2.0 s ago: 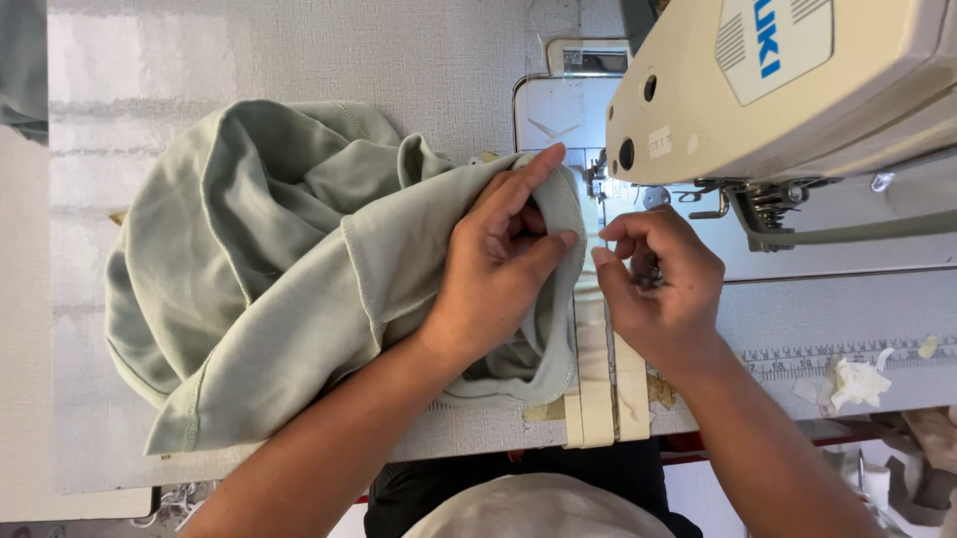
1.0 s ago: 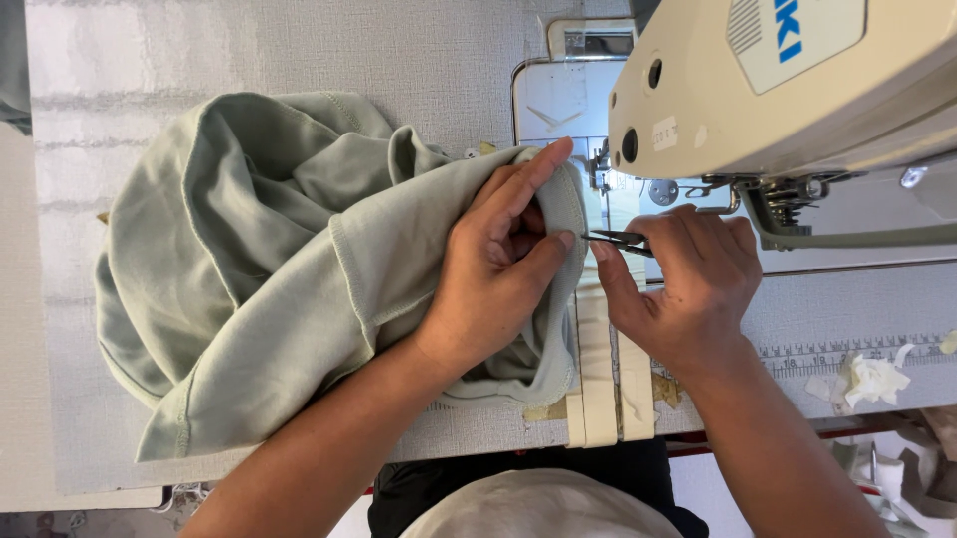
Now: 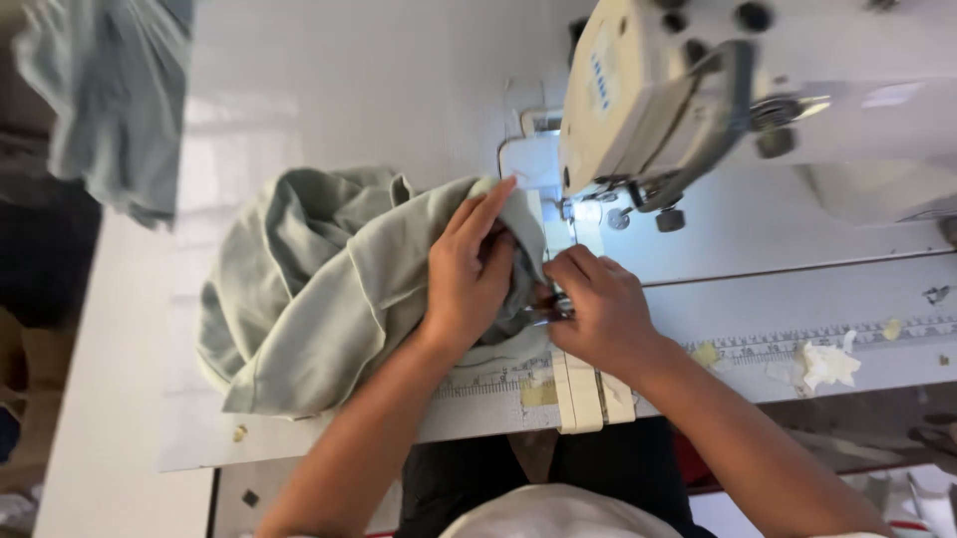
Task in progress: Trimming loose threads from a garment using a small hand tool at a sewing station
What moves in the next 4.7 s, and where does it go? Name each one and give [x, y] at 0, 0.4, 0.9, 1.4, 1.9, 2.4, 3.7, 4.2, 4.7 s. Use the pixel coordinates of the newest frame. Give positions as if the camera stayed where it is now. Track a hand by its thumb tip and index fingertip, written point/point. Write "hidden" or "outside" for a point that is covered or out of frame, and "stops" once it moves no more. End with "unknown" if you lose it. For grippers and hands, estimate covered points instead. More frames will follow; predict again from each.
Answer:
pale green garment: [359, 287] [422, 290] [368, 328] [386, 300] [387, 291] [403, 287] [408, 291] [411, 283] [414, 280]
black thread snips: [553, 306] [722, 239] [633, 238] [583, 326] [593, 270] [604, 277] [586, 299] [607, 278] [607, 277]
left hand: [503, 239]/[514, 181] [398, 300]/[412, 348] [515, 330]/[522, 319] [557, 259]/[565, 235] [553, 256]/[567, 230] [561, 268]/[567, 236] [567, 273]/[576, 240] [569, 266]/[578, 245] [573, 269]/[584, 246]
right hand: [546, 299]/[547, 278] [637, 238]/[627, 249] [558, 233]/[562, 251] [570, 350]/[570, 293] [574, 276]/[600, 267] [588, 278]/[610, 276] [577, 297]/[604, 312] [596, 282]/[615, 279] [597, 277]/[619, 279]

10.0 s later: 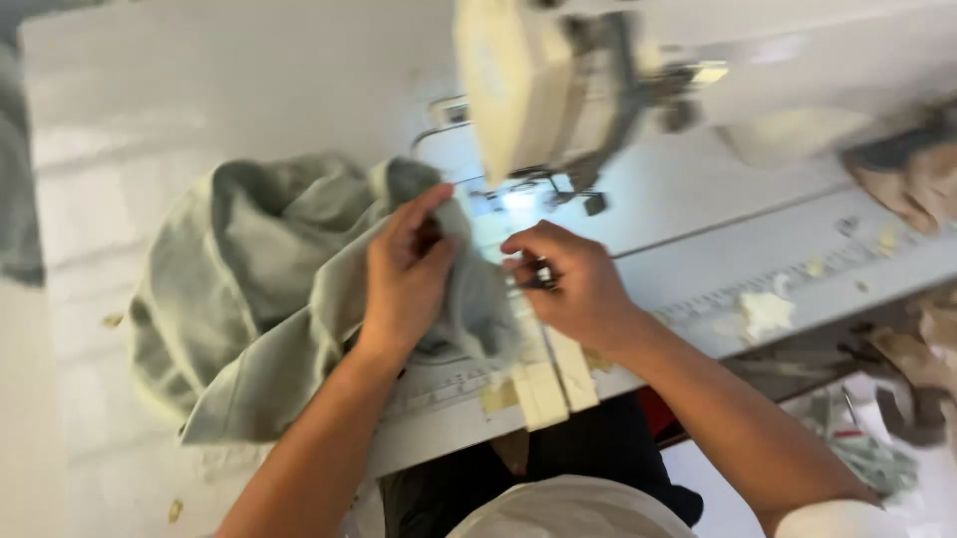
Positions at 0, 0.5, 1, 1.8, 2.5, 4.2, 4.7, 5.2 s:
pale green garment: [292, 284] [287, 272] [296, 253] [294, 249] [300, 246] hidden hidden [371, 218]
black thread snips: [540, 273] [535, 257] [508, 224] [505, 223] [513, 227] hidden hidden hidden
left hand: [455, 243]/[448, 186] [466, 228]/[451, 171] [465, 225]/[452, 164] stops
right hand: [512, 272]/[503, 252] [489, 239]/[481, 227] [493, 225]/[505, 217] [490, 221]/[506, 220] [496, 232]/[508, 223] unknown

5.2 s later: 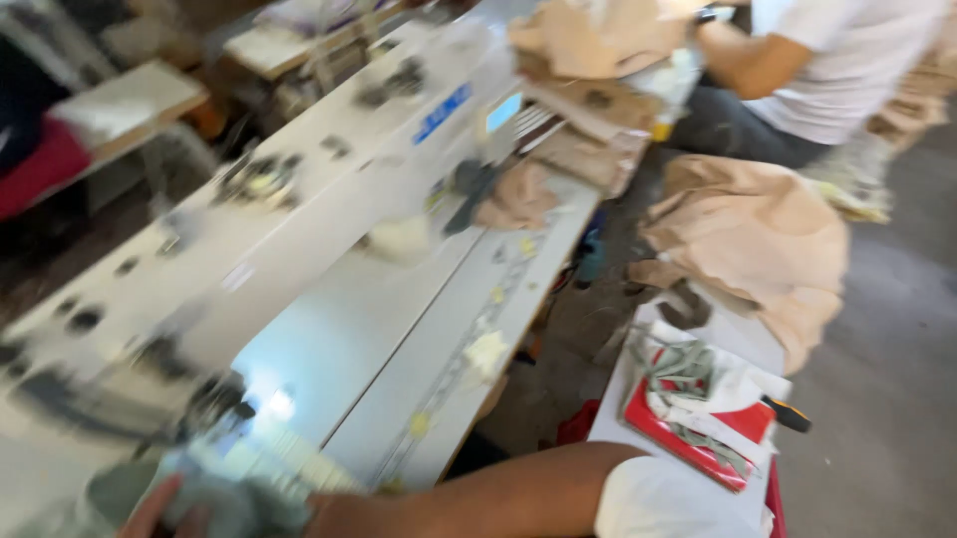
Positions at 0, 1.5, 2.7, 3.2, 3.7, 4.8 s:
pale green garment: [224, 493] hidden [218, 513] [211, 532] outside outside
black thread snips: hidden [338, 451] hidden hidden hidden [341, 514]
left hand: [200, 503]/[176, 475] [300, 488]/[267, 446] [302, 526]/[280, 485] unknown
right hand: outside [324, 462]/[344, 442] outside/[320, 500] unknown

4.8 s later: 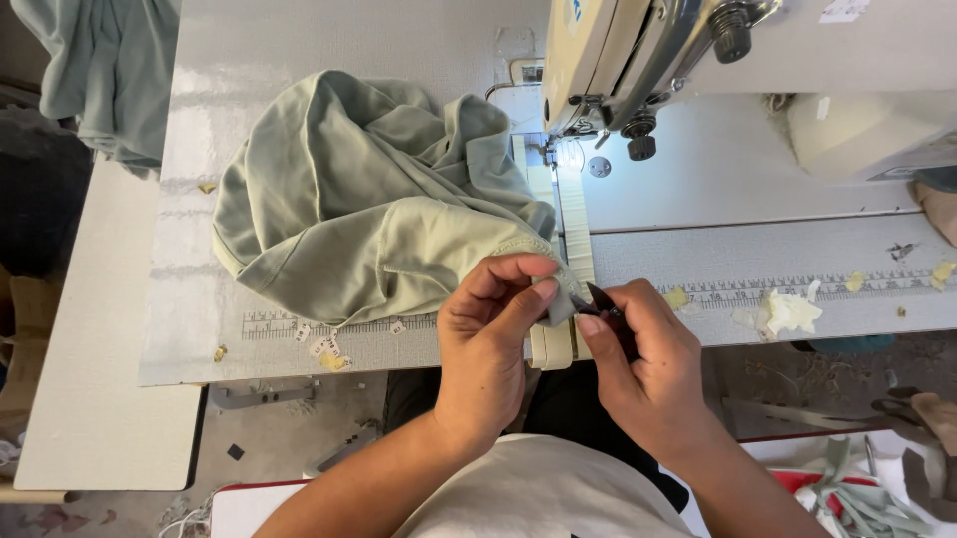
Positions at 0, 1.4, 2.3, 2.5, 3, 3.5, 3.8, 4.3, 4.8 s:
pale green garment: [381, 202] [381, 202] [391, 195] [435, 196] [445, 221] [458, 248] [448, 233] [329, 203] [386, 243]
black thread snips: [604, 309] [598, 317] [579, 295] [634, 282] [711, 216] [769, 248] [686, 305] [589, 296] [577, 233]
left hand: [550, 285]/[548, 268] [566, 318]/[558, 279] [529, 291]/[575, 241] [457, 187]/[463, 174] [511, 277]/[519, 254] [440, 273]/[415, 327] [557, 328]/[546, 341] [467, 167]/[440, 121] [535, 235]/[534, 208]
right hand: [591, 317]/[597, 318] [602, 328]/[593, 329] [549, 289]/[568, 242] [576, 265]/[577, 228] [644, 215]/[667, 271] [697, 246]/[732, 309] [617, 298]/[630, 315] [562, 314]/[556, 282] [555, 232]/[582, 238]

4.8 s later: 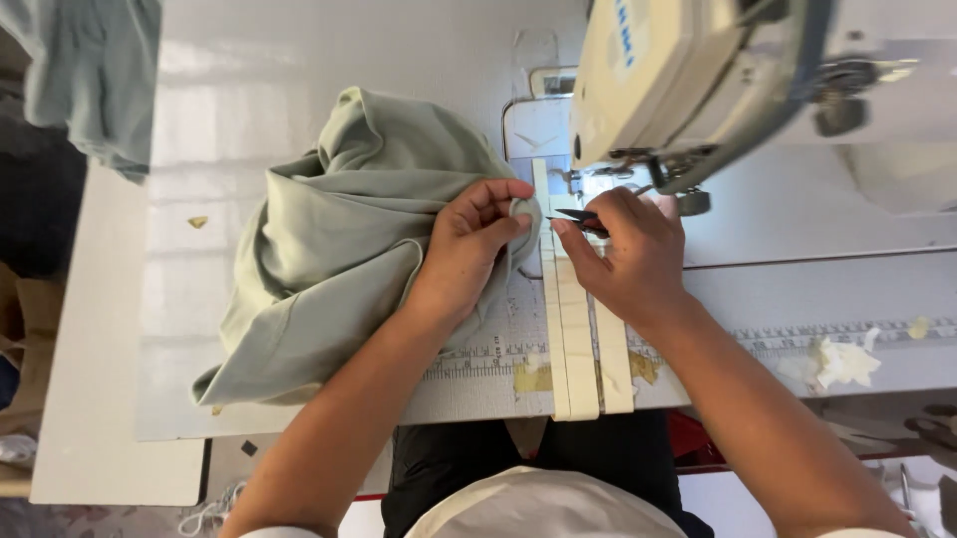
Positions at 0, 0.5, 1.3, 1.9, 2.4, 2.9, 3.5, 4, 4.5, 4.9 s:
black thread snips: [583, 220] [574, 227] [570, 228] [566, 243] [572, 275] [568, 227] [562, 230] [564, 235] [563, 239] [555, 243]
right hand: [557, 220]/[590, 225] [547, 225]/[578, 230] [550, 227]/[579, 232] [544, 244]/[573, 243] [547, 233]/[542, 234] [544, 233]/[566, 217] [548, 228]/[570, 225] [548, 234]/[570, 231] [546, 238]/[568, 237] [546, 243]/[559, 251]

